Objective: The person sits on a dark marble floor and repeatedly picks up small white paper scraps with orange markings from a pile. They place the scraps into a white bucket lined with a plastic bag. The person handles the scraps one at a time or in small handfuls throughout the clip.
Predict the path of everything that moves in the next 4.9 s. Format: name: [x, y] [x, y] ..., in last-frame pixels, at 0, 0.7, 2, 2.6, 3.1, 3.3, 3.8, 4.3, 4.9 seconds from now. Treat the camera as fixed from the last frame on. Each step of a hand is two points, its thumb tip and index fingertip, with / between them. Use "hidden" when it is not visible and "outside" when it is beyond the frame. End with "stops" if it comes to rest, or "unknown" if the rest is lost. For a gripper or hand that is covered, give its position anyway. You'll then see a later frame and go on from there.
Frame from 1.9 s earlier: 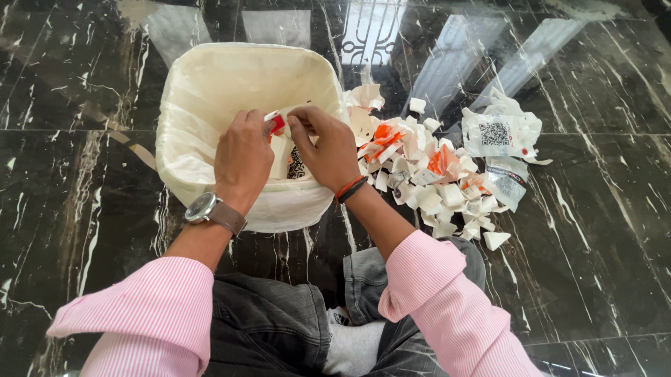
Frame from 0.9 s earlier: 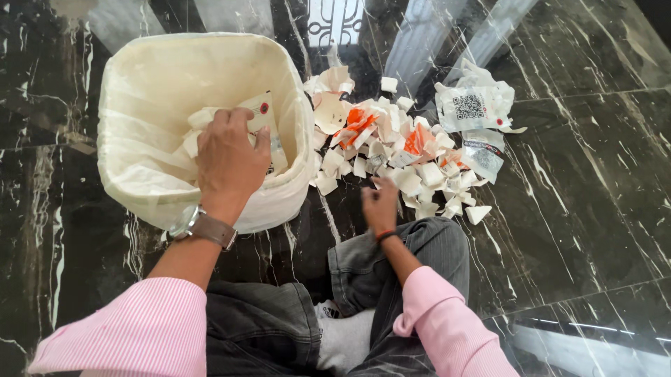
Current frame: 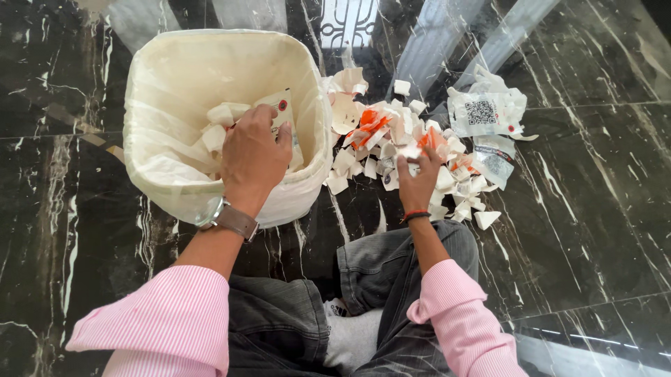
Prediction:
folded white paper scrap: [411, 160] [264, 121] hidden hidden hidden hidden hidden hidden hidden
large white paper scrap: [421, 187] [421, 187] hidden hidden [357, 95] [281, 87] [269, 102] [273, 106] [263, 110]
left hand: [287, 124]/[273, 119] [292, 137]/[252, 94] [289, 131]/[254, 88] [288, 131]/[266, 107] [290, 129]/[252, 87] [287, 132]/[247, 72] [270, 116]/[259, 106] [269, 134]/[264, 103] [262, 112]/[253, 108]
right hand: [401, 156]/[408, 159] [271, 106]/[277, 89] [387, 171]/[388, 164] [409, 195]/[410, 184] [364, 114]/[365, 99] [292, 90]/[295, 78] [271, 100]/[271, 86] [279, 103]/[272, 70] [273, 105]/[277, 93]

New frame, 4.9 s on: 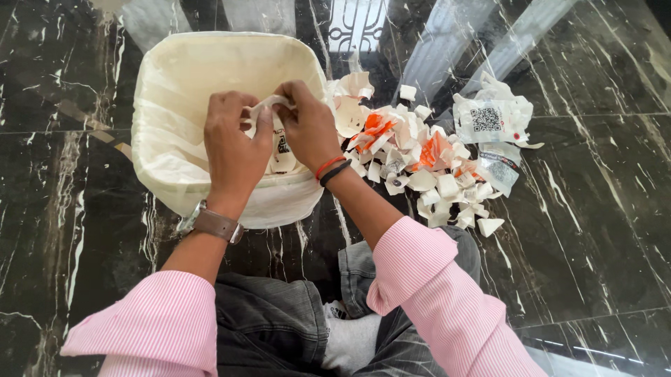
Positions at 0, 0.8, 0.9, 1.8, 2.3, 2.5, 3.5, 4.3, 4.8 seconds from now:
crumpled white paper scrap: [421, 180] [421, 180] [421, 180] [417, 178] [387, 102] [314, 77] [254, 113] [261, 112] hidden
left hand: [266, 110]/[258, 106] [269, 110]/[266, 109] [273, 114]/[269, 112] [280, 126]/[269, 115] [277, 127]/[266, 121] [278, 128]/[264, 121] [249, 101]/[245, 107] [264, 122]/[253, 97] [272, 125]/[266, 127]
right hand: [278, 104]/[282, 92] [291, 106]/[278, 85] [294, 98]/[285, 76] [396, 190]/[408, 182] [389, 109]/[405, 93] [323, 78]/[333, 56] [264, 110]/[275, 79] [302, 139]/[308, 108] [414, 208]/[420, 189]

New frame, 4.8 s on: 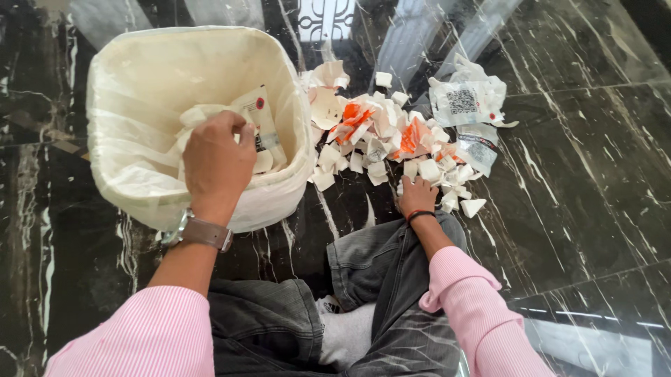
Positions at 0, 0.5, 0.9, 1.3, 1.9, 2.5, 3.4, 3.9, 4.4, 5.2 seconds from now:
white foam chunk: [404, 187] [358, 121] [227, 104] [221, 103] hidden hidden hidden hidden hidden hidden
white scrap with red label: [410, 169] [410, 169] [410, 169] [410, 169] [410, 169] [410, 169] [374, 147] [256, 109] [243, 106] hidden
left hand: [250, 124]/[244, 127] [256, 130]/[241, 117] [254, 136]/[222, 104] [241, 120]/[215, 90] [241, 122]/[210, 93] [255, 122]/[245, 120] [254, 124]/[245, 120] [252, 128]/[211, 88] [242, 117]/[231, 105] [245, 120]/[229, 109]
right hand: [400, 198]/[405, 179] [358, 134]/[374, 113] [235, 119]/[248, 84] [235, 119]/[254, 75] [248, 135]/[248, 115] [387, 205]/[400, 189] [371, 162]/[389, 120] [256, 115]/[258, 94] [253, 110]/[263, 116] [289, 179]/[300, 140]

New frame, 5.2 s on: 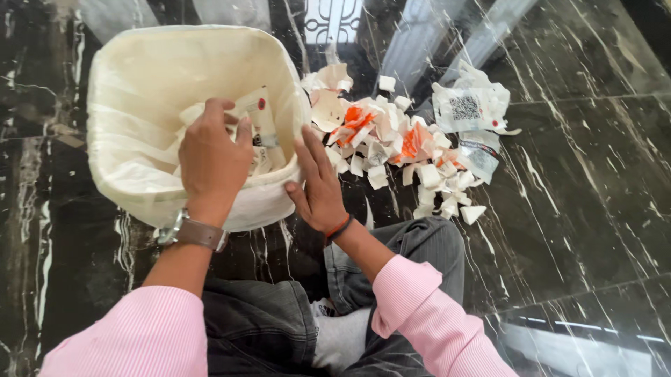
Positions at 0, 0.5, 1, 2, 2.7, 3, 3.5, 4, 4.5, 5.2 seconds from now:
flat white paper scrap: [379, 177] [379, 177] [373, 162] [232, 111] [228, 112] [247, 125] hidden hidden hidden hidden
small square white scrap: hidden hidden [371, 183] [371, 183] [371, 183] [371, 183] [376, 185] [305, 91] [255, 104] [251, 117]
left hand: [247, 121]/[232, 109] [252, 124]/[240, 120] [255, 124]/[243, 118] [237, 117]/[219, 114] [223, 117]/[221, 102] [236, 123]/[244, 119] [244, 132]/[252, 115] [243, 124]/[233, 109] [260, 127]/[239, 97] [250, 122]/[248, 111]
right hand: [291, 181]/[302, 142] [358, 199]/[369, 187] [375, 159]/[379, 155] [256, 112]/[247, 99] [261, 115]/[253, 99] [326, 143]/[332, 122] [365, 190]/[379, 184] [313, 105]/[311, 98] [269, 110]/[277, 77] [252, 121]/[259, 88]

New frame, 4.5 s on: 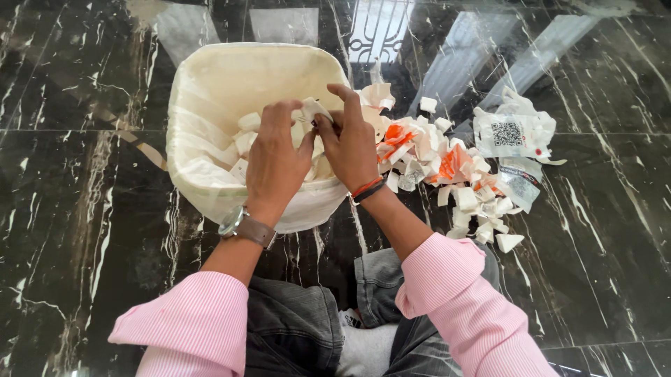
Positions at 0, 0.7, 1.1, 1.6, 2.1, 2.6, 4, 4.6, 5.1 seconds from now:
narrow white paper scrap: [443, 196] [443, 196] [443, 196] [448, 195] [425, 197] [412, 188] [306, 122] hidden hidden
white foam block: [465, 198] [465, 198] [465, 198] [465, 198] [465, 198] [465, 198] [465, 198] [442, 203] [430, 205]
left hand: [314, 132]/[299, 104] [305, 127]/[304, 117] [305, 127]/[284, 99] [307, 132]/[295, 124] [306, 131]/[293, 122] [306, 130]/[295, 121] [300, 124]/[297, 125] [313, 134]/[303, 126] [311, 134]/[302, 126]
right hand: [323, 117]/[335, 87] [308, 126]/[319, 96] [359, 158]/[371, 131] [424, 198]/[438, 196] [414, 201]/[433, 192] [410, 194]/[414, 184] [310, 123]/[315, 101] [441, 190]/[457, 174] [421, 212]/[434, 198]

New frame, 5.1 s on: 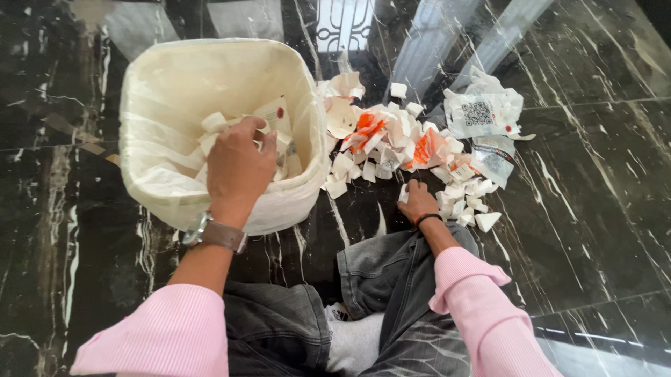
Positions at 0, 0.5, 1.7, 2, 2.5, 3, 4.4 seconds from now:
white foam block: [406, 194] [313, 98] [206, 121] [209, 117] [209, 117] [209, 117] hidden
angular white scrap: hidden hidden hidden hidden hidden [380, 125] [245, 79]
left hand: [274, 134]/[264, 127] [281, 140]/[251, 103] [267, 132]/[244, 102] [269, 129]/[260, 133] [272, 129]/[264, 135] [269, 128]/[261, 130] [251, 94]/[217, 49]
right hand: [397, 201]/[409, 187] [321, 100]/[325, 80] [272, 109]/[276, 129] [282, 125]/[276, 127] [368, 159]/[374, 148] [381, 144]/[382, 136] [284, 155]/[281, 155]

